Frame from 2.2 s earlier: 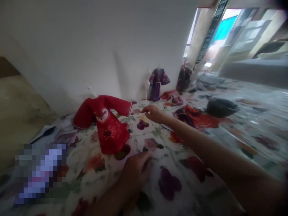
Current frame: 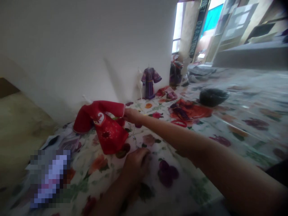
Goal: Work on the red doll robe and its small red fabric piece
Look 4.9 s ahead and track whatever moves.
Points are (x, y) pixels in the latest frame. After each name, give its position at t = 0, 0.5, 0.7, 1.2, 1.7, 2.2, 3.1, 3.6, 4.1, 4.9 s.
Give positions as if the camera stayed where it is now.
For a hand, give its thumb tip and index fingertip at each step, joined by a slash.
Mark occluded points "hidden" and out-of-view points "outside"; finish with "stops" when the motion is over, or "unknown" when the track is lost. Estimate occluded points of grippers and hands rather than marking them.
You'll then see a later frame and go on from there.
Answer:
small red oval fabric piece: (120, 122) (139, 124) (140, 144) (141, 142) (144, 142) (146, 155) (147, 151) (145, 150) (146, 146) (149, 144)
left hand: (148, 155)/(152, 156) (141, 141)/(143, 142) (140, 143)/(137, 138) (140, 145)/(137, 137) (141, 144)/(135, 134) (142, 150)/(139, 135) (132, 148)/(132, 136) (129, 146)/(130, 136) (128, 144)/(129, 134) (138, 145)/(137, 140)
right hand: (122, 119)/(122, 116) (142, 116)/(141, 118) (147, 131)/(143, 132) (151, 130)/(148, 131) (152, 129)/(149, 131) (146, 129)/(142, 133) (150, 146)/(148, 145) (150, 148)/(148, 147) (152, 142)/(149, 142) (154, 136)/(147, 136)

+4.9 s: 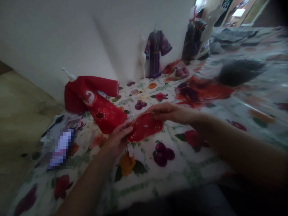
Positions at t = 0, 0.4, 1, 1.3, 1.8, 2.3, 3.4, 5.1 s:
small red oval fabric piece: (144, 127) (143, 125) (143, 125) (143, 125) (142, 145) (145, 126) (142, 124) (144, 133)
right hand: (151, 118)/(144, 118) (150, 118)/(148, 119) (150, 116)/(147, 117) (150, 116)/(147, 117) (144, 138)/(137, 131) (148, 116)/(150, 115) (147, 112)/(145, 109) (150, 134)/(150, 137)

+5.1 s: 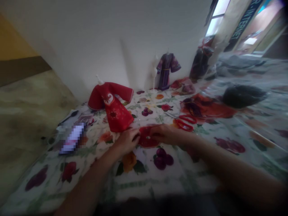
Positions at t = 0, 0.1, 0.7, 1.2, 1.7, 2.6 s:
red doll robe on a small mannequin: (112, 106) (112, 106) (112, 106) (110, 108) (110, 90) (140, 83)
left hand: (140, 137)/(142, 138) (141, 134)/(142, 136) (144, 138)/(145, 139) (146, 139)/(146, 142) (144, 139)/(145, 142) (146, 141)/(146, 142)
right hand: (153, 138)/(152, 141) (152, 136)/(150, 139) (136, 97)/(137, 99) (96, 79)/(99, 81) (103, 54)/(103, 55) (139, 62)/(138, 61)

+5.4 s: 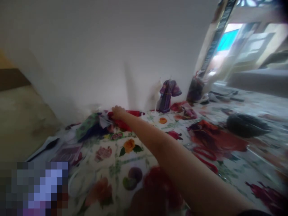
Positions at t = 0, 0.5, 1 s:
red doll robe on a small mannequin: (126, 119) (127, 121) (135, 104)
right hand: (112, 115)/(113, 111) (115, 114)/(116, 111) (133, 97)/(134, 93)

